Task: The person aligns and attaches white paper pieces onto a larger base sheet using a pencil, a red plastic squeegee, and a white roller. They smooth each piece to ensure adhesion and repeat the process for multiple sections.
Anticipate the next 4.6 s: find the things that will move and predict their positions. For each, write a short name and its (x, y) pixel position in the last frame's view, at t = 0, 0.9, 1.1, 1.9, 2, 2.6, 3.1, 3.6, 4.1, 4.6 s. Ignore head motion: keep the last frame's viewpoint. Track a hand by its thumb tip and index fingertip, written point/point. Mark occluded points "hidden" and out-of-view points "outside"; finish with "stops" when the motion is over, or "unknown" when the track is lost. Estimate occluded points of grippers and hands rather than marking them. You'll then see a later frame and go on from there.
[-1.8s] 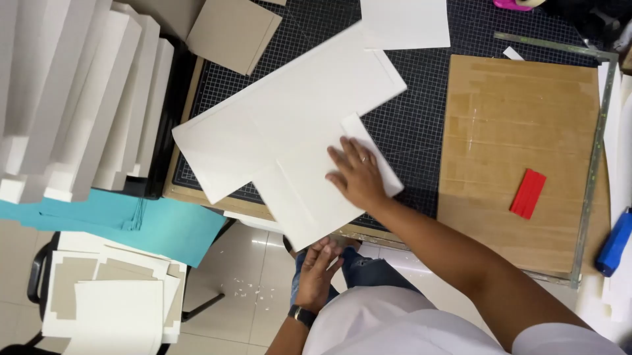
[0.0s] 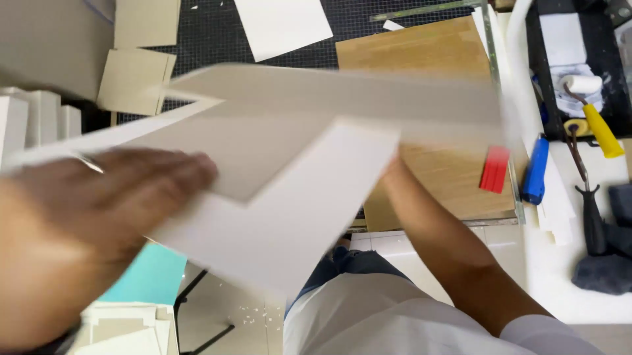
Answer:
T-shaped cardboard backed with white paper: (306, 123) (321, 142) (322, 139) (327, 133) (331, 132) (332, 134) (330, 130) (322, 138) stops
thin dark glue brush: hidden hidden hidden hidden hidden (613, 115) (614, 60) (603, 43) (382, 90) (382, 82)
left hand: (177, 188)/(212, 184) (228, 174)/(237, 171) (229, 164)/(239, 162) (220, 148)/(236, 139) (263, 145)/(273, 132) (344, 131)/(346, 115) (345, 130)/(345, 117) (348, 127)/(346, 112) (359, 141)/(351, 109) (358, 141)/(350, 109)
right hand: (395, 119)/(343, 119) (366, 157)/(373, 130) (369, 161)/(376, 140) (582, 151)/(603, 152) (585, 159)/(616, 167) (617, 123)/(626, 122) (600, 52)/(599, 62) (584, 40)/(568, 47) (367, 88)/(370, 92) (371, 80)/(372, 87)

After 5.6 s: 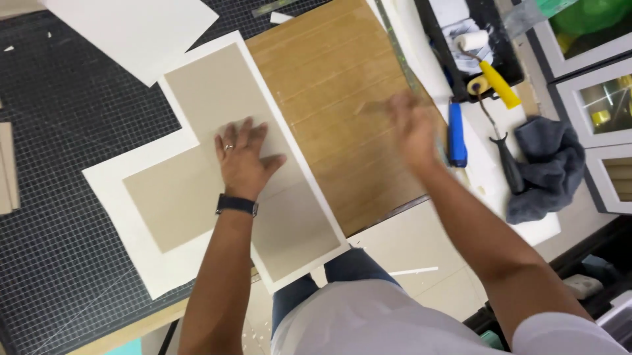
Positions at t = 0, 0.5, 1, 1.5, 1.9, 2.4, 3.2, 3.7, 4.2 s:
thin dark glue brush: (385, 106) (499, 8) (344, 134) (311, 157) (321, 161) (307, 142) (277, 84) (281, 108) (320, 181)
right hand: (391, 111)/(389, 117) (486, 3)/(481, 15) (335, 131)/(335, 134) (303, 162)/(309, 163) (311, 162)/(317, 165) (300, 149)/(307, 154) (272, 92)/(278, 92) (276, 105)/(281, 108) (310, 177)/(316, 179)

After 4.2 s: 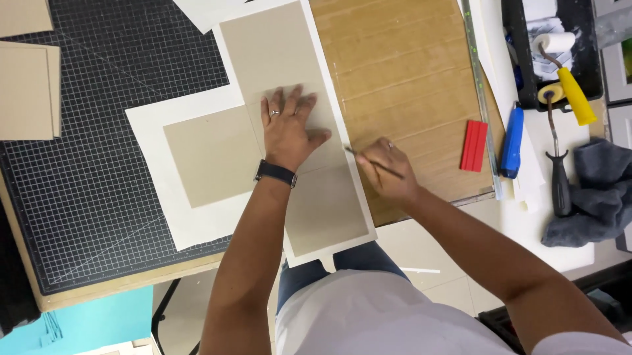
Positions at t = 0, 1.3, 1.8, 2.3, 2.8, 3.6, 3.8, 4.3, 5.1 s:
thin dark glue brush: (375, 164) hidden (581, 99) (569, 92) (574, 97) stops
square grey cardboard panel: (25, 16) outside (78, 4) (218, 73) (401, 163) (395, 113) (389, 112) stops
left hand: (329, 136)/(315, 98) (22, 2)/outside unknown
right hand: (357, 157)/(361, 161) (59, 55)/outside (580, 88)/(579, 89) (559, 111)/(573, 115) (423, 164)/(422, 138) (397, 116)/(421, 77) (394, 116)/(418, 77) stops

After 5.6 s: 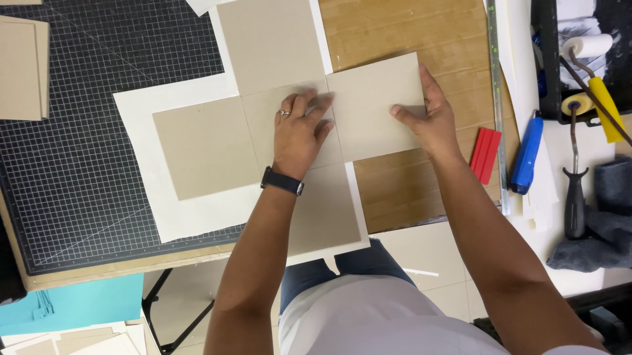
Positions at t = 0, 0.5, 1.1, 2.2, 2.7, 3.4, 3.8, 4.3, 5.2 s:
left hand: (328, 123)/(331, 99) (329, 123)/(331, 101) (339, 135)/(331, 101) (341, 137)/(332, 98) (341, 140)/(334, 102) (342, 159)/(333, 107) (344, 158)/(333, 118) (304, 254)/(309, 236) (305, 302)/(305, 293)
right hand: (393, 108)/(419, 66) (392, 109)/(418, 68) (393, 110)/(419, 67) (385, 121)/(416, 79) (340, 99)/(329, 88) (344, 149)/(329, 95) (347, 142)/(330, 100) (344, 152)/(329, 94) (428, 99)/(413, 89)

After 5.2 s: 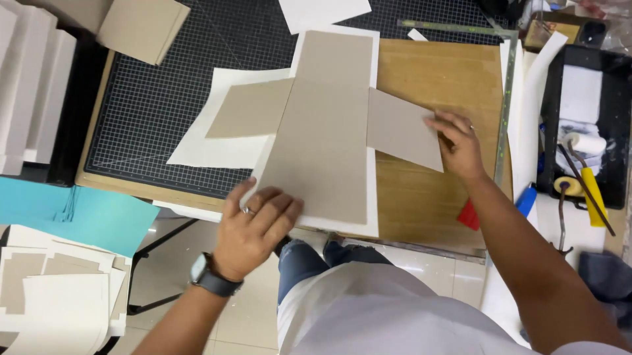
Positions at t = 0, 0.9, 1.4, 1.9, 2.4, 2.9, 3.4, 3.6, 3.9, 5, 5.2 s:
T-shaped cardboard backed with white paper: (316, 113) (193, 79) (198, 95) stops
square grey cardboard panel: (404, 129) (286, 97) (281, 101) stops
red plastic squeegee: (469, 215) (469, 215) (469, 215) (477, 196) (317, 115) (229, 102) (236, 92) (246, 52) (234, 76) (243, 63) (243, 54)
right hand: (439, 133)/(429, 119) (304, 99)/(320, 90) (467, 208)/(472, 208) (467, 193)/(488, 205) (313, 110)/(326, 100) (235, 112)/(233, 90) (241, 94)/(242, 87) (250, 64)/(249, 53) (238, 77)/(238, 72) (249, 65)/(247, 56) (250, 64)/(248, 54)

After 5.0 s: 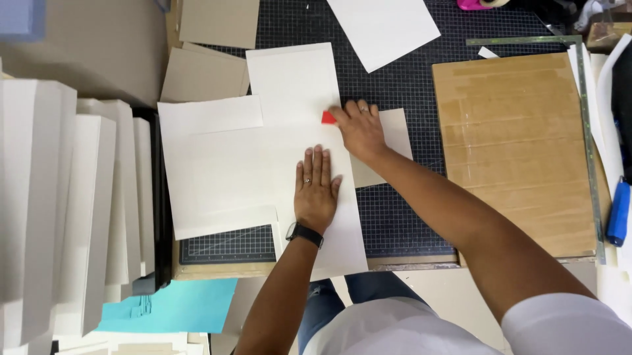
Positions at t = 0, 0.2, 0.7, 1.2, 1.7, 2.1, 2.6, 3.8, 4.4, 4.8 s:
red plastic squeegee: (330, 117) (328, 108) (323, 112) (321, 121) (306, 125) (334, 113) (348, 151) (351, 171) (345, 141) (345, 163)
right hand: (336, 118)/(331, 109) (336, 117)/(331, 107) (332, 119)/(328, 111) (328, 123)/(322, 115) (315, 125)/(307, 116) (335, 120)/(329, 107) (356, 160)/(356, 156) (359, 173)/(355, 166) (353, 145)/(349, 132) (355, 162)/(352, 158)

